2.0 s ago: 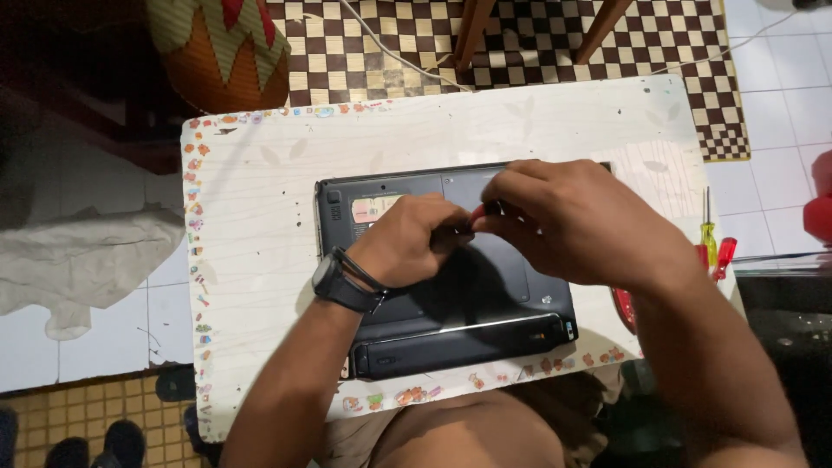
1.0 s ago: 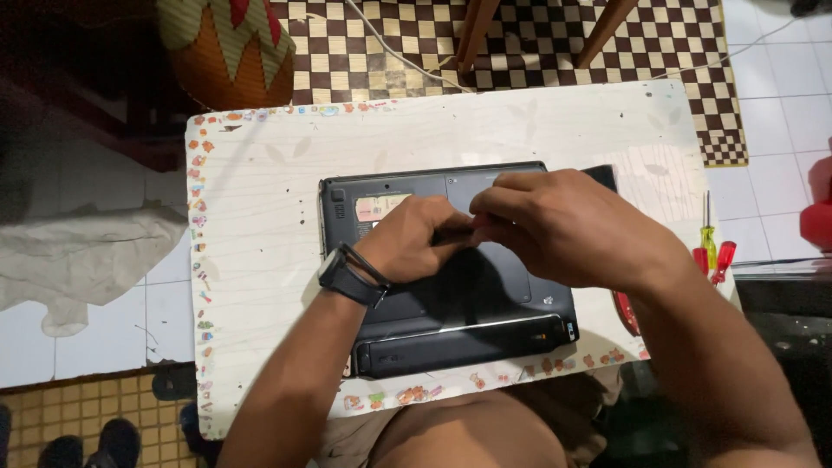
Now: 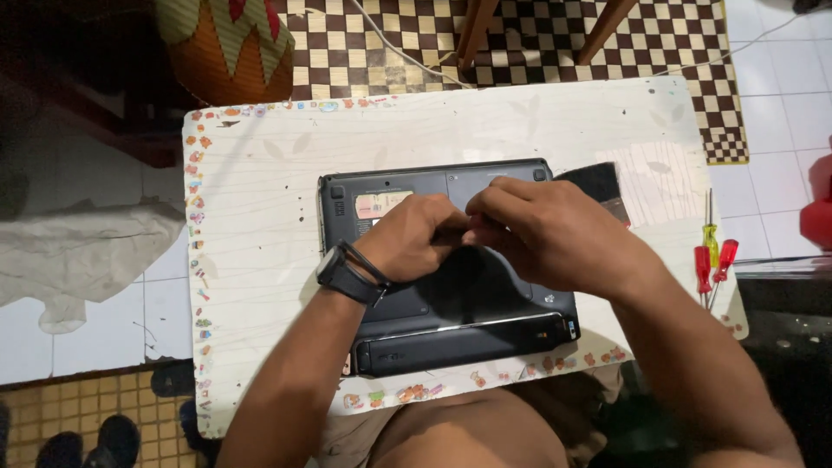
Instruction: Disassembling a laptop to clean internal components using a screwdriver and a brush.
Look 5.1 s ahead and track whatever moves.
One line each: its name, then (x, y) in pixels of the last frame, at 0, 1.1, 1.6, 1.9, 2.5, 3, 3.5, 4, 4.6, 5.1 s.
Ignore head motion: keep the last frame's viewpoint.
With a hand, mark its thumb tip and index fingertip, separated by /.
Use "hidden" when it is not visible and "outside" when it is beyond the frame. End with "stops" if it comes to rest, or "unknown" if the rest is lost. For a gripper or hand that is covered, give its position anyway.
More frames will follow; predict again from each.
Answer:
red and black screwdriver: (473, 224) (551, 220) (567, 216) (568, 213) (549, 220) (560, 210) (551, 216) (546, 217) (547, 217) (553, 210)
left hand: (464, 239)/(464, 244) (470, 253)/(487, 234) (475, 256)/(470, 218) (476, 257)/(471, 219) (476, 257)/(471, 218) (484, 251)/(476, 213) (493, 251)/(490, 213) (490, 249)/(485, 216) (482, 258)/(469, 192) (480, 261)/(468, 191)
right hand: (472, 234)/(478, 220) (553, 238)/(554, 210) (577, 222)/(573, 208) (575, 219)/(571, 204) (567, 224)/(548, 214) (534, 200)/(590, 233) (533, 208)/(585, 220) (544, 227)/(555, 221) (562, 225)/(553, 202) (543, 222)/(558, 214)

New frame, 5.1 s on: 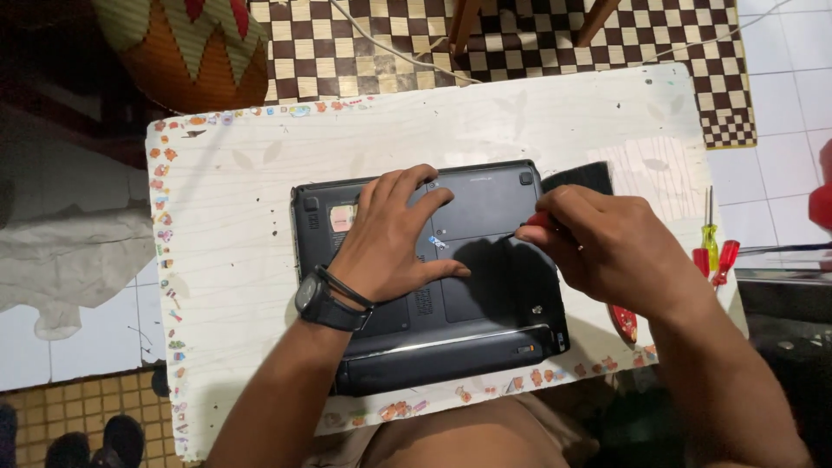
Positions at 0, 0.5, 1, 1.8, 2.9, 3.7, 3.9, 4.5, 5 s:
red and black screwdriver: (536, 222) (612, 222) (635, 220) (628, 258) hidden hidden hidden (603, 242) (614, 238)
red-handled paintbrush: (621, 316) (621, 316) (621, 316) (607, 233) (486, 264) (587, 266) (661, 200) (596, 215) (591, 220)
left hand: (463, 271)/(449, 199) (462, 272)/(451, 199) (468, 258)/(446, 183) (415, 197)/(412, 177) (379, 161)/(397, 163) (392, 168)/(397, 168) stops
right hand: (525, 235)/(542, 225) (613, 246)/(614, 213) (645, 224)/(658, 209) (603, 262)/(630, 263) (547, 295)/(523, 282) (630, 298)/(589, 266) (673, 238)/(666, 199) (589, 252)/(606, 213) (598, 245)/(595, 216)

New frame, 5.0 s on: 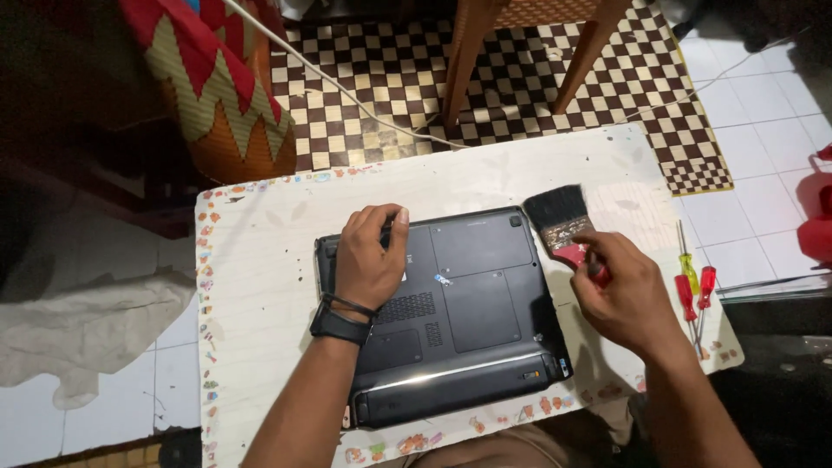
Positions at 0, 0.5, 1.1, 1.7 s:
red and black screwdriver: (595, 265) (495, 196) (482, 195) (465, 199)
left hand: (403, 213)/(405, 215) (416, 229)/(407, 223) (406, 237)/(400, 228) (408, 237)/(400, 227)
right hand: (583, 272)/(577, 247) (481, 167)/(465, 188) (479, 156)/(470, 189) (448, 178)/(461, 197)

